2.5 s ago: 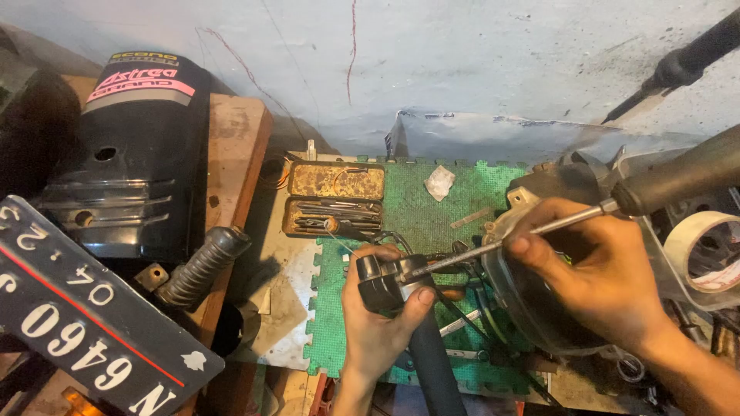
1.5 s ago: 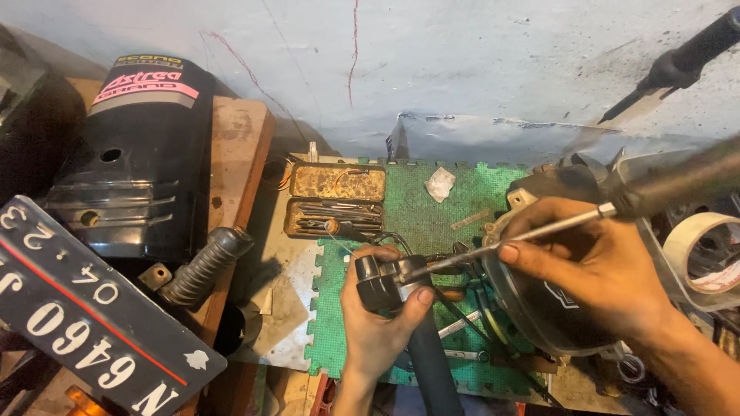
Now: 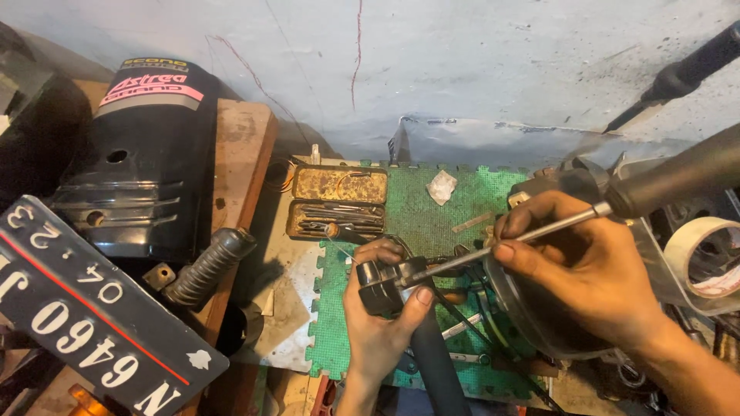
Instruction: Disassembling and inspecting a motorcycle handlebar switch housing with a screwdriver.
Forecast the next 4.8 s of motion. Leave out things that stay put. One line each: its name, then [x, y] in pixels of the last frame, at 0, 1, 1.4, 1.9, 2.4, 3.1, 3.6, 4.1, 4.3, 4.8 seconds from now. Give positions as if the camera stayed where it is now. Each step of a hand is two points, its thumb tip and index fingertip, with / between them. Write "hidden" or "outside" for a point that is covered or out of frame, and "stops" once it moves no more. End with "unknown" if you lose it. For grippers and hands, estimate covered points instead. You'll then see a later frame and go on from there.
black-handled screwdriver: [604, 209] [606, 227] [611, 226] [609, 231] [601, 259] [647, 295] [625, 295] [622, 280] [618, 265] [616, 270]
black switch housing with wires: [383, 288] [371, 297] [371, 298] [371, 296] [365, 288] [356, 295] [358, 299] [358, 306] stops
black switch housing cover: [408, 278] [399, 294] [392, 299] [390, 293] [390, 287] [383, 293] [387, 297] stops
black throttle grip with cable: [434, 364] [415, 371] [406, 368] [407, 364] [405, 365] [386, 372] [396, 374] [403, 375] [404, 375] [416, 373]
left hand: [430, 290]/[398, 261] [395, 305]/[393, 273] [369, 299]/[384, 270] [367, 297]/[375, 272] [366, 304]/[366, 258] [357, 314]/[360, 272] [364, 309]/[362, 269] [368, 319]/[362, 277] [369, 320]/[361, 279] [381, 320]/[368, 283]
right hand: [514, 259]/[517, 233] [541, 231]/[508, 252] [544, 232]/[515, 252] [547, 224]/[524, 252] [581, 258]/[508, 287] [556, 295]/[548, 305] [538, 300]/[540, 303] [543, 289]/[547, 272] [537, 280]/[540, 264] [533, 278]/[540, 260]

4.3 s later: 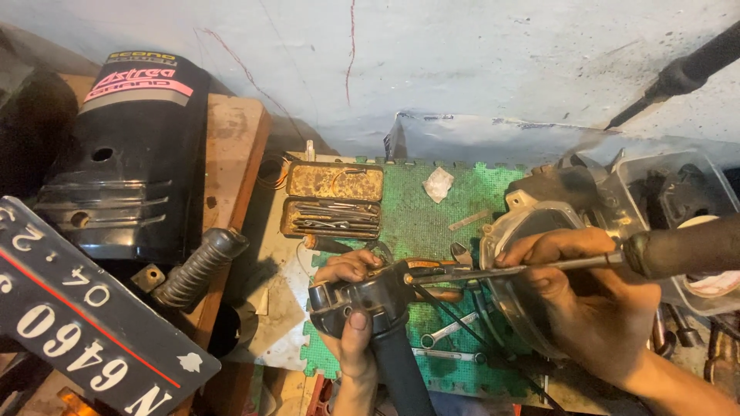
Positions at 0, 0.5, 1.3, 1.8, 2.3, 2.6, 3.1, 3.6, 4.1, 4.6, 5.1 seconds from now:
black-handled screwdriver: [615, 259] [613, 264] [591, 233] [583, 217] [589, 214] [590, 214] [593, 213] [594, 210] [595, 213] [595, 212] [600, 224]
black switch housing with wires: [351, 302] [355, 302] [354, 296] [352, 291] [355, 287] stops
black switch housing cover: [382, 296] [385, 293] [384, 286] [381, 282] [384, 278] stops
black throttle grip with cable: [399, 370] [412, 368] [410, 364] [408, 360] [412, 358] stops
left hand: [364, 316]/[356, 274] [376, 315]/[363, 278] [374, 305]/[363, 268] [370, 297]/[360, 262] [374, 294]/[361, 258] stops
right hand: [533, 274]/[536, 258] [529, 272]/[536, 254] [502, 262]/[506, 243] [502, 253]/[499, 236] [507, 247]/[502, 235] [509, 239]/[510, 234] [509, 238]/[508, 233] [509, 242]/[509, 237] [516, 239]/[516, 241] [522, 238]/[517, 240] [510, 238]/[521, 252]

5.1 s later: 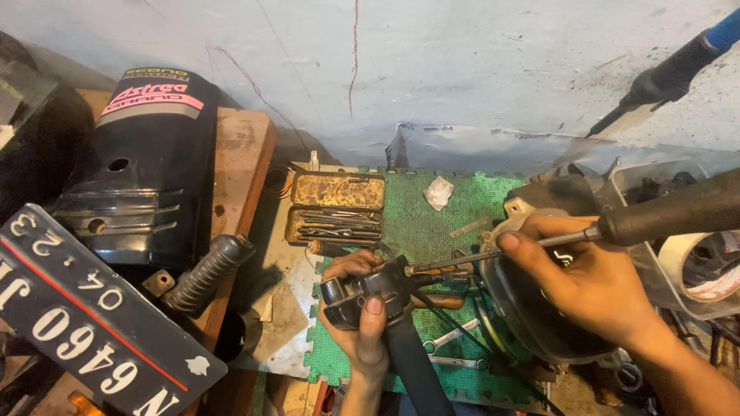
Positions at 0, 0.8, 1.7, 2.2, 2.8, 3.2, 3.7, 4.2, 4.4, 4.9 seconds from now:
black-handled screwdriver: [593, 232] [516, 237] [450, 294] [472, 268] [445, 264] [446, 263] [498, 235] [419, 212] [419, 203] [444, 268]
black switch housing with wires: [358, 296] [353, 300] [342, 285] [372, 280] [387, 272] [390, 275] [369, 282] [362, 296] [364, 302] [363, 294]
black switch housing cover: [387, 287] [383, 292] [369, 280] [396, 280] [414, 278] [418, 284] [460, 246] [432, 221] [429, 211] [421, 222]
black throttle grip with cable: [413, 365] [406, 369] [383, 362] [397, 363] [412, 365] [415, 368] [374, 366] [371, 374] [375, 375] [393, 356]
left hand: [377, 303]/[365, 268] [365, 314]/[358, 271] [342, 294]/[340, 259] [338, 290]/[381, 255] [358, 268]/[396, 250] [359, 273]/[397, 237] [296, 283]/[364, 261] [340, 300]/[365, 270] [352, 308]/[369, 275] [356, 296]/[376, 260]
right hand: [507, 246]/[517, 259] [464, 281]/[450, 272] [435, 335]/[425, 305] [439, 318]/[434, 270] [414, 317]/[411, 256] [417, 321]/[414, 251] [469, 278]/[470, 253] [438, 218]/[442, 208] [438, 212]/[443, 194] [453, 281]/[435, 243]

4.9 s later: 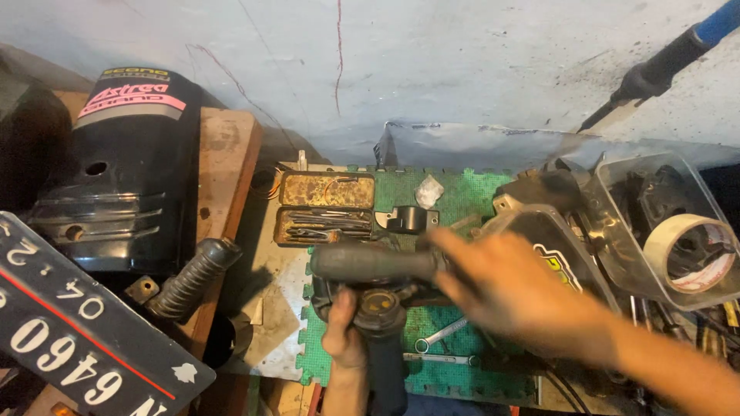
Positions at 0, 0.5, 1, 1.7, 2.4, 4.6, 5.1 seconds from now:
black-handled screwdriver: [434, 266] [444, 379] [436, 365] [448, 384] [463, 373] hidden hidden
black switch housing with wires: [353, 295] [373, 290] [381, 288] [376, 288] [376, 290] [389, 296] [381, 302]
black throttle grip with cable: [385, 356] [411, 336] [427, 326] [430, 333] [436, 324] hidden hidden
left hand: [346, 297]/[366, 259] [326, 312]/[380, 263] [361, 315]/[388, 263] [347, 316]/[382, 265] [328, 296]/[382, 264] [338, 291]/[369, 263] [335, 278]/[372, 266]
right hand: [442, 279]/[424, 241] [472, 394]/[450, 316] [441, 382]/[438, 305] [456, 402]/[461, 322] [475, 403]/[457, 320] unknown

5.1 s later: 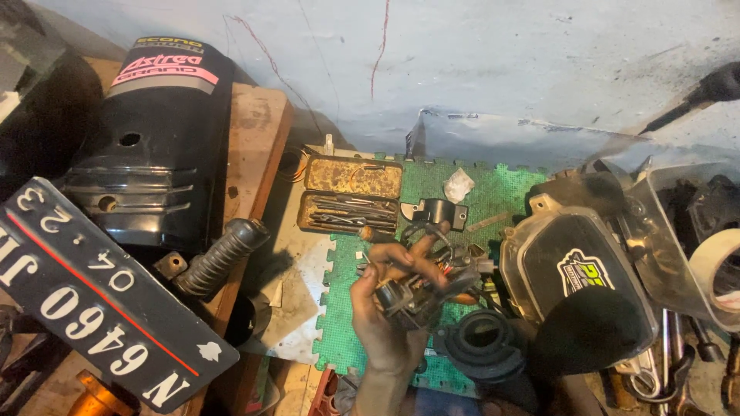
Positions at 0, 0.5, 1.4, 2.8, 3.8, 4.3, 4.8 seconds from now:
black-handled screwdriver: hidden [569, 316] [612, 282] [375, 214] [418, 253] [427, 249] [427, 249]
black switch housing with wires: [416, 295] [414, 308] [368, 301] [374, 318] [377, 295] [404, 312] [402, 317]
black throttle grip with cable: hidden [487, 340] [532, 316] [387, 226] [390, 227] [414, 217] [414, 217]
left hand: [369, 266]/[409, 257] [365, 257]/[412, 228] [318, 270]/[373, 252] [329, 310]/[348, 278] [332, 287]/[346, 263] [366, 267]/[382, 252] [369, 265]/[386, 254]

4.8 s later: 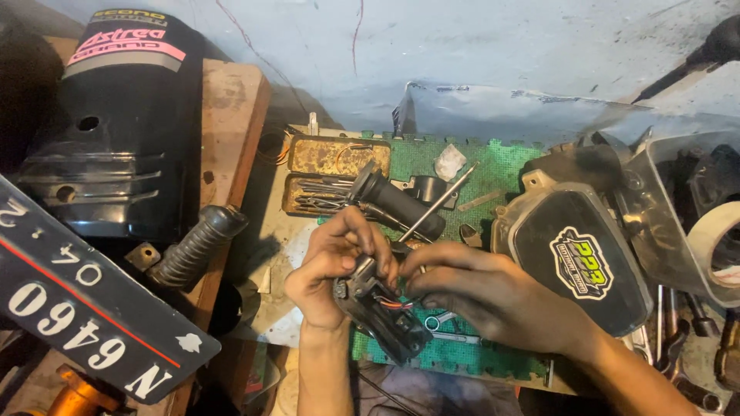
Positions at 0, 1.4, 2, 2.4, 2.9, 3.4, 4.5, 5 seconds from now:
black switch housing with wires: [382, 314] [344, 303] [348, 339] [400, 348] [388, 334] [434, 374] [433, 363] [427, 350]
speedometer unit with 223 sticker: [571, 260] [566, 262] [574, 262] [583, 260] [583, 260] [583, 260] [622, 245] [658, 211]
left hand: [345, 260]/[365, 246] [289, 244]/[313, 246] [322, 282]/[343, 281] [356, 345]/[402, 318] [354, 300]/[389, 298] [452, 356]/[453, 341] [442, 325]/[448, 309] [435, 283]/[445, 292]
right hand: [429, 311]/[409, 284] [565, 301]/[608, 237] [625, 269]/[640, 244] [460, 321]/[448, 269] [454, 270]/[450, 254] [509, 391]/[496, 350] [606, 305]/[650, 207] [656, 255]/[705, 154]

